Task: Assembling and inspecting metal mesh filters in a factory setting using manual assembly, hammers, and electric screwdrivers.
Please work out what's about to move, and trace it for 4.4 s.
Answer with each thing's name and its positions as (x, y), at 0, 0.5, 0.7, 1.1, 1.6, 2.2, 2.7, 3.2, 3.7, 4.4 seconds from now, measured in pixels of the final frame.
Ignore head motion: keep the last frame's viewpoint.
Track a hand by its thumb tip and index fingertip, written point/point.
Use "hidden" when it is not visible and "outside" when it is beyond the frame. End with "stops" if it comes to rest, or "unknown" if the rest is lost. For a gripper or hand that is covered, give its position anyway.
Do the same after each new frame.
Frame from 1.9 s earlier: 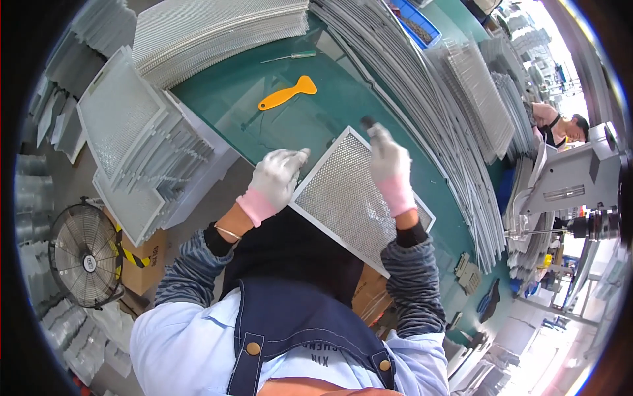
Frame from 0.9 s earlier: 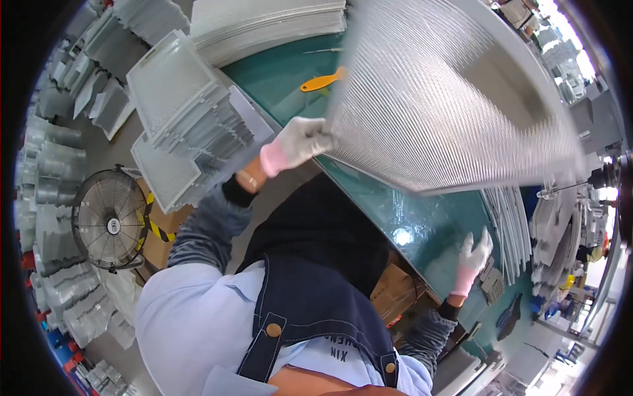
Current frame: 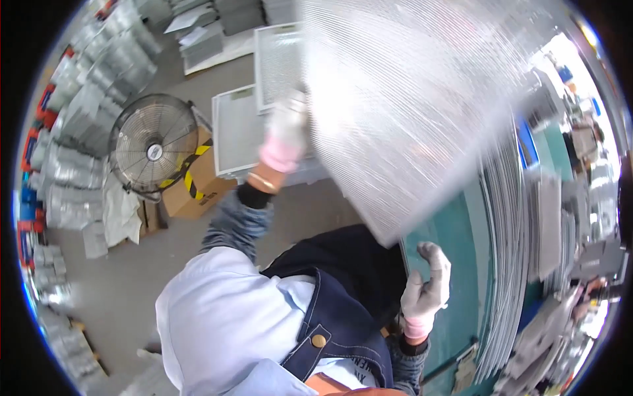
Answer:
framed metal mesh filter: (405, 109) (236, 128) (238, 138) (238, 138) (238, 138) (238, 138) (238, 138) (238, 138) (238, 138) hidden
notched metal mesh sheet: (399, 54) (399, 54) (399, 54) (399, 54) (376, 32) (419, 39) (501, 158) (436, 254) (427, 268) (417, 252)
notched metal mesh sheet: (551, 215) (551, 215) (551, 215) (551, 215) (551, 215) (558, 204) (558, 258) (541, 332) (470, 279) hidden
left hand: (315, 104)/(318, 101) (214, 152)/(212, 151) (204, 144)/(202, 140) (364, 9)/(364, 3) (445, 89)/(454, 59) (471, 26)/(472, 6) (434, 27)/(495, 57) (482, 196)/(487, 209) (488, 200)/(496, 224) (482, 208)/(487, 212)
right hand: (420, 267)/(438, 245) (425, 270)/(428, 253) (421, 268)/(422, 254) (460, 286)/(462, 275) (542, 264)/(541, 263) (539, 219)/(548, 211) (563, 235)/(569, 227) (545, 333)/(551, 329) (444, 300)/(455, 290) outside

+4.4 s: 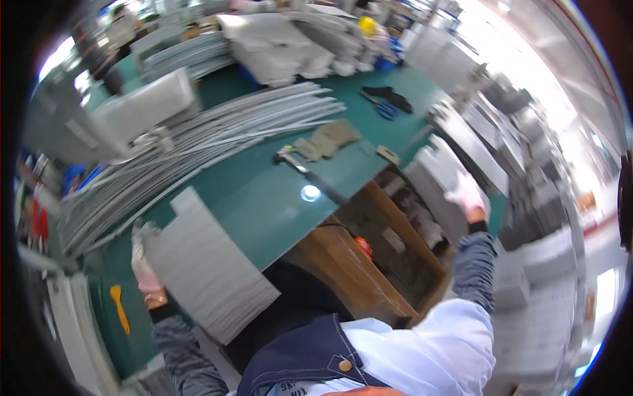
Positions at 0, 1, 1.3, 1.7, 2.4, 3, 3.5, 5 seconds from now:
notched metal mesh sheet: (447, 178) (445, 180) (454, 179) (453, 185) (454, 186) (510, 170) (456, 186) (357, 187)
right hand: (445, 191)/(455, 173) (439, 162)/(438, 140) (447, 165)/(449, 139) (446, 179)/(450, 157) (458, 213)/(465, 191) (501, 197)/(506, 194) (449, 193)/(459, 183) (447, 170)/(444, 157)

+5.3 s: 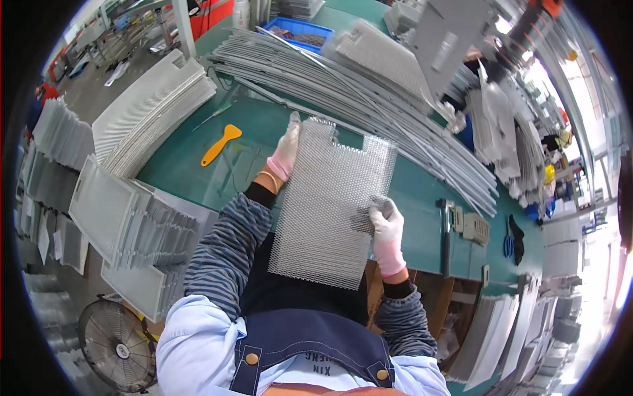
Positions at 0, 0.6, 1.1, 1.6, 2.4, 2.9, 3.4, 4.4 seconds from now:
notched metal mesh sheet: (328, 206) (316, 184) (330, 255) (331, 271) (335, 255) (323, 259) (323, 257) (322, 253)
olive-gray latch plate: (486, 275) (486, 275) (486, 275) (486, 275) (480, 269) (410, 219) (365, 175) (351, 191)
left hand: (296, 115)/(320, 122) (282, 107)/(293, 100) (311, 179)/(332, 172) (339, 231)/(343, 220) (347, 217)/(343, 212) (345, 220)/(344, 211) (339, 219)/(369, 206) (325, 199)/(320, 195)
right hand: (372, 209)/(373, 198) (351, 207)/(359, 194) (365, 290)/(359, 273) (365, 233)/(366, 225) (480, 263)/(485, 260) (416, 216)/(414, 204) (370, 187)/(369, 172) (360, 197)/(350, 183)

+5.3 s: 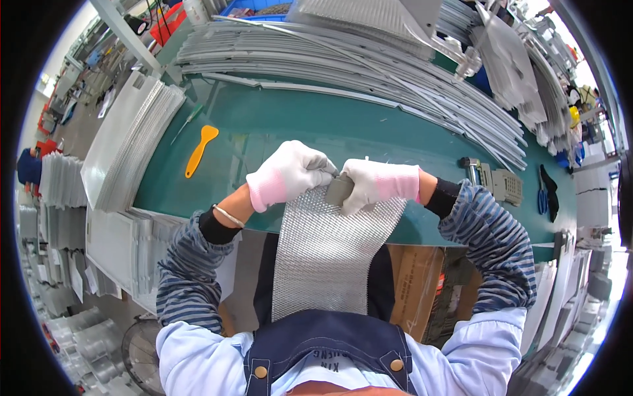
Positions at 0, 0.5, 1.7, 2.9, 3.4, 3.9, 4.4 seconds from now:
notched metal mesh sheet: (326, 247) (322, 249) (329, 255) (315, 280) (310, 301) (325, 313) (328, 304)
olive-gray latch plate: (341, 190) (314, 175) (330, 235) (207, 384) outside outside outside
aluminum frame strip: hidden hidden (434, 119) (314, 168) (335, 206) (338, 219) (387, 177)
left hand: (326, 178)/(330, 171) (319, 210)/(313, 168) (300, 191)/(307, 163) (292, 221)/(296, 184) (259, 246)/(258, 192) (232, 232)/(246, 196) (305, 239)/(278, 195)
right hand: (344, 215)/(346, 204) (329, 202)/(342, 156) (462, 155)/(458, 132) (395, 226)/(373, 194) (426, 244)/(410, 217) (426, 265)/(407, 221) (406, 223)/(393, 179)

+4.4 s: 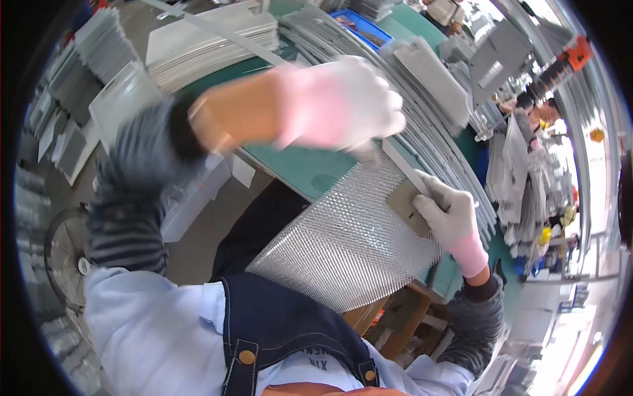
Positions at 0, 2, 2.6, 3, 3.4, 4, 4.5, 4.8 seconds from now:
notched metal mesh sheet: (341, 238) (352, 159) (313, 253) (320, 256) (337, 241) (406, 136) (335, 254) (330, 255)
olive-gray latch plate: (410, 206) (270, 106) (238, 205) (251, 212) (296, 241) (353, 273) (394, 294) (383, 302)
aluminum frame strip: (410, 175) (258, 96) (220, 210) (236, 215) (313, 150) (514, 119) (400, 304) (390, 308)
left hand: (373, 167)/(374, 134) (283, 209)/(285, 194) (345, 230)/(338, 217) (350, 255)/(331, 223) (321, 208)/(323, 186) (375, 89)/(366, 83) (360, 239)/(354, 221) (358, 218)/(379, 191)
right hand: (418, 200)/(416, 175) (435, 195)/(428, 194) (366, 251)/(361, 236) (380, 261)/(374, 234) (395, 272)/(391, 257) (355, 242)/(359, 228) (392, 245)/(400, 237) (381, 259)/(385, 257)

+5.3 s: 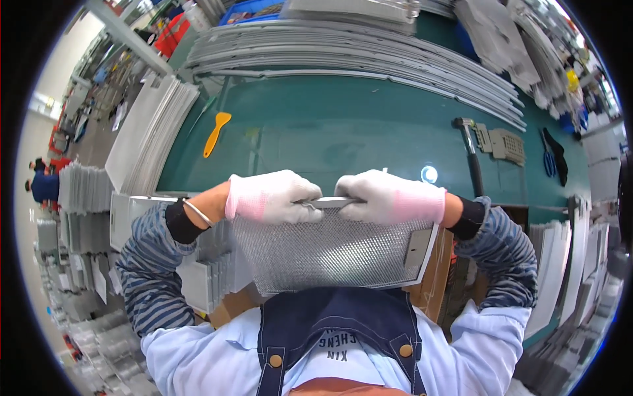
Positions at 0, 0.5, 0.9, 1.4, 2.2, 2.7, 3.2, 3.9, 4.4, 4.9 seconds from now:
notched metal mesh sheet: (331, 247) (334, 250) (329, 245) (327, 245) (326, 236) (327, 233) (320, 236) (333, 242) (320, 194) (421, 102)
olive-gray latch plate: (417, 249) (417, 247) (412, 245) (403, 248) (401, 229) (401, 224) (397, 233) (411, 243) (386, 152) hidden
aluminum frame strip: (431, 247) (432, 243) (424, 245) (412, 253) (410, 229) (412, 225) (408, 230) (421, 246) (396, 148) (397, 59)
left hand: (317, 219)/(300, 210) (317, 225)/(308, 213) (298, 221)/(289, 211) (300, 214)/(295, 207) (267, 213)/(285, 198) (268, 213)/(283, 198) (272, 207)/(283, 175) (288, 203)/(295, 187) (232, 178)/(249, 169) (336, 102)/(314, 82)
right hand: (347, 212)/(349, 204) (365, 213)/(369, 205) (349, 211)/(350, 203) (317, 211)/(319, 203) (356, 195)/(337, 180) (329, 200)/(320, 190) (344, 195)/(334, 187) (342, 204)/(325, 193) (362, 214)/(342, 199) (398, 134)/(394, 117)

